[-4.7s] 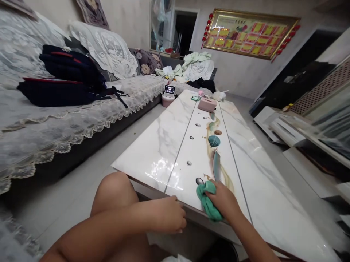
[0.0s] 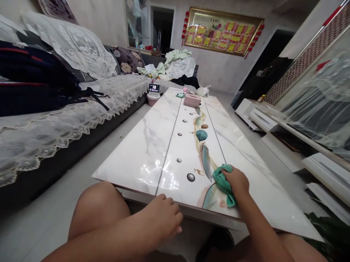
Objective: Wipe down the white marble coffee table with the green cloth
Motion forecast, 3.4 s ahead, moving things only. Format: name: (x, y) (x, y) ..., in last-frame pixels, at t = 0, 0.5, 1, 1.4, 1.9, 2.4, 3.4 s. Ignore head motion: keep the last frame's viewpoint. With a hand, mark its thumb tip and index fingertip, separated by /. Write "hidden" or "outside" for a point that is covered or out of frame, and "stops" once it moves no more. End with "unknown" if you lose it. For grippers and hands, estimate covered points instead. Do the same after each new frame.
green cloth: (224, 182) (219, 148) (223, 150) (231, 181) (246, 196) (238, 162) (263, 210)
right hand: (223, 169)/(224, 171) (215, 141)/(218, 141) (222, 143)/(225, 146) (231, 173)/(231, 174) (245, 185)/(246, 187) (236, 152)/(240, 154) (259, 199)/(258, 197)

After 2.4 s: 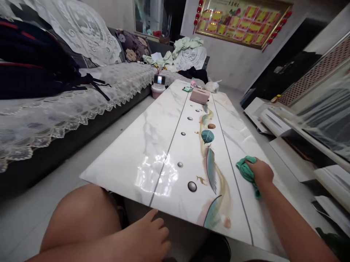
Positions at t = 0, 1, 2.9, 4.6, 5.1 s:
green cloth: (247, 170) (272, 231) hidden (282, 175) (296, 205)
left hand: outside/(160, 248) (169, 259)/(164, 246) (170, 247)/(167, 238) unknown
right hand: (246, 160)/(250, 162) (269, 219)/(268, 214) unknown

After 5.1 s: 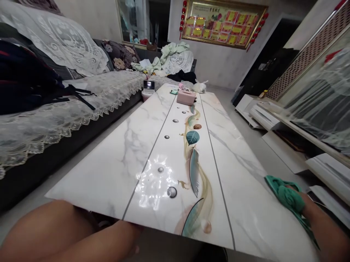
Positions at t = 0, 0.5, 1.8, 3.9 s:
green cloth: (284, 200) (311, 256) (241, 162) (196, 173)

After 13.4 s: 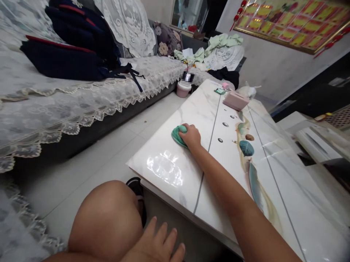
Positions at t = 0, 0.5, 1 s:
green cloth: (179, 135) (174, 140) (168, 188)
left hand: (175, 258)/(181, 247) outside/(194, 261) outside/(199, 261)
right hand: (180, 131)/(181, 126) (174, 144)/(175, 136) (165, 204)/(162, 184)

